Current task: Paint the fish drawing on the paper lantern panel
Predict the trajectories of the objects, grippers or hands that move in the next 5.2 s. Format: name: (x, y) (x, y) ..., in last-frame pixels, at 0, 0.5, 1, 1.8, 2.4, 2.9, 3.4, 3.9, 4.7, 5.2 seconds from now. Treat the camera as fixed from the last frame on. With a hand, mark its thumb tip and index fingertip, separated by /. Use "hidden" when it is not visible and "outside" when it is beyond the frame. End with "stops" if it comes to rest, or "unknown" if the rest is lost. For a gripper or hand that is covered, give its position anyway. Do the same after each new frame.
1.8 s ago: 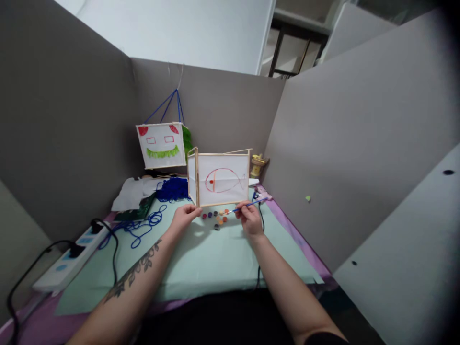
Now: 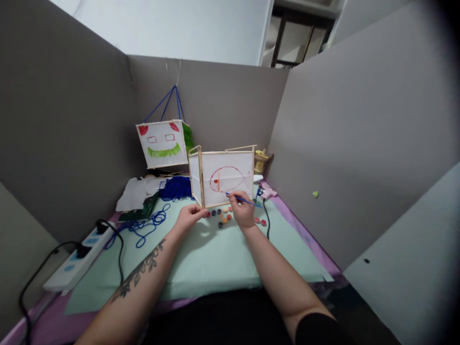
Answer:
blue paintbrush: (241, 199) (243, 199) (242, 198) (241, 199) (244, 198) (240, 199) (258, 196) (235, 208) (233, 211) (253, 212)
right hand: (231, 196)/(229, 196) (234, 196)/(231, 197) (233, 194)/(231, 195) (233, 195)/(231, 196) (235, 194)/(232, 195) (232, 195)/(230, 196) (247, 191)/(245, 194) (229, 211)/(227, 214) (229, 214)/(227, 217) (240, 206)/(236, 207)

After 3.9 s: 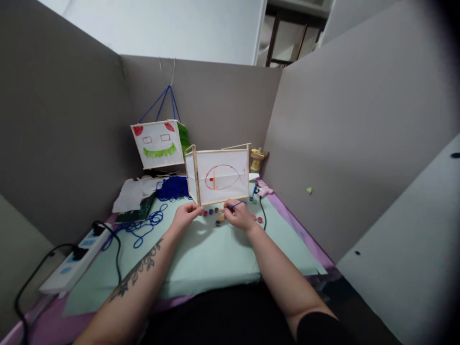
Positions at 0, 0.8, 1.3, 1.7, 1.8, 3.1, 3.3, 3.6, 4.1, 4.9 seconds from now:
blue paintbrush: (232, 206) (230, 209) (249, 209) (238, 200) (238, 200) (238, 199) (238, 199) (239, 201) (241, 205) (237, 203)
right hand: (226, 209)/(224, 212) (226, 212)/(224, 215) (236, 204)/(233, 205) (232, 196)/(229, 193) stops

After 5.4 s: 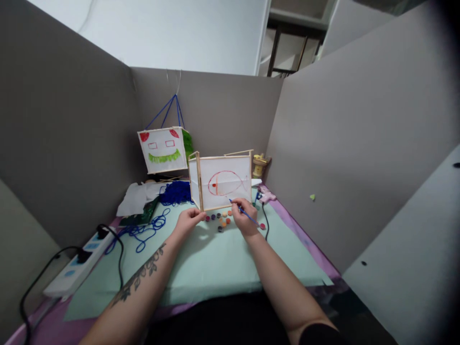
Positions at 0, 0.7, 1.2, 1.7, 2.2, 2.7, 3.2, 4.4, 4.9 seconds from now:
blue paintbrush: (243, 212) (242, 210) (244, 211) (236, 211) (229, 212) (247, 211) (244, 207) stops
right hand: (236, 204)/(232, 203) (234, 203)/(231, 201) (237, 204)/(234, 203) (230, 212)/(227, 216) (224, 216)/(224, 220) (238, 208)/(235, 213) (238, 202)/(235, 199) stops

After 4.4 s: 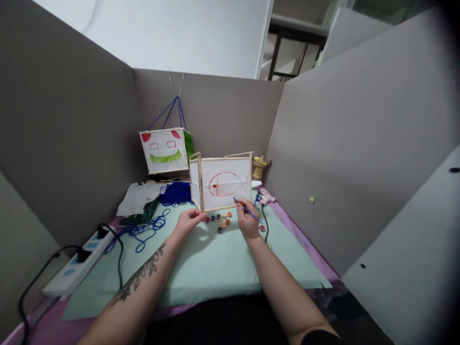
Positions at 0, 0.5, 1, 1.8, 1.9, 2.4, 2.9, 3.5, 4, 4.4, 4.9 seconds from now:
blue paintbrush: (245, 208) (243, 210) (246, 208) (244, 206) (244, 206) (247, 207) (241, 214) (236, 213) (233, 215) (238, 214) (255, 210)
right hand: (240, 204)/(236, 202) (237, 205)/(233, 202) (240, 205)/(236, 203) (237, 202)/(234, 200) (237, 202)/(234, 201) (239, 203)/(237, 202) (234, 211)/(232, 218) (228, 215)/(228, 221) (226, 217)/(227, 222) (230, 213)/(230, 220) (247, 206)/(244, 203)

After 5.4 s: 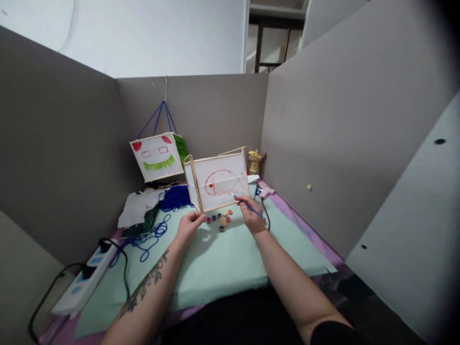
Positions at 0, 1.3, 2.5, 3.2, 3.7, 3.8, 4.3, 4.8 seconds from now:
right hand: (242, 203)/(237, 199) (243, 203)/(238, 199) (240, 201)/(236, 198) (240, 200)/(235, 197) (243, 200)/(238, 197) (243, 199)/(239, 196) (246, 199)/(241, 199) (235, 209)/(234, 216)

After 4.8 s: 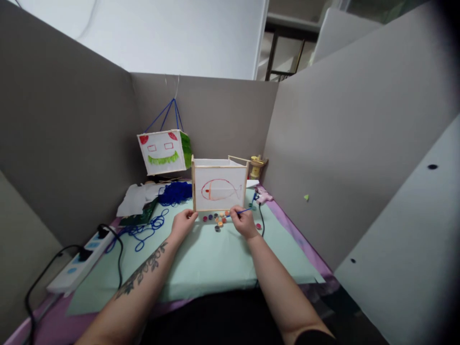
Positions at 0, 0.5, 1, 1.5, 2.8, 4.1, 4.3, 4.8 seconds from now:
blue paintbrush: (241, 211) (233, 212) (232, 213) (229, 215) (243, 209) stops
right hand: (232, 210)/(231, 217) (226, 213)/(225, 219) (225, 214)/(223, 219) (223, 215)/(221, 220) (238, 206)/(235, 204) stops

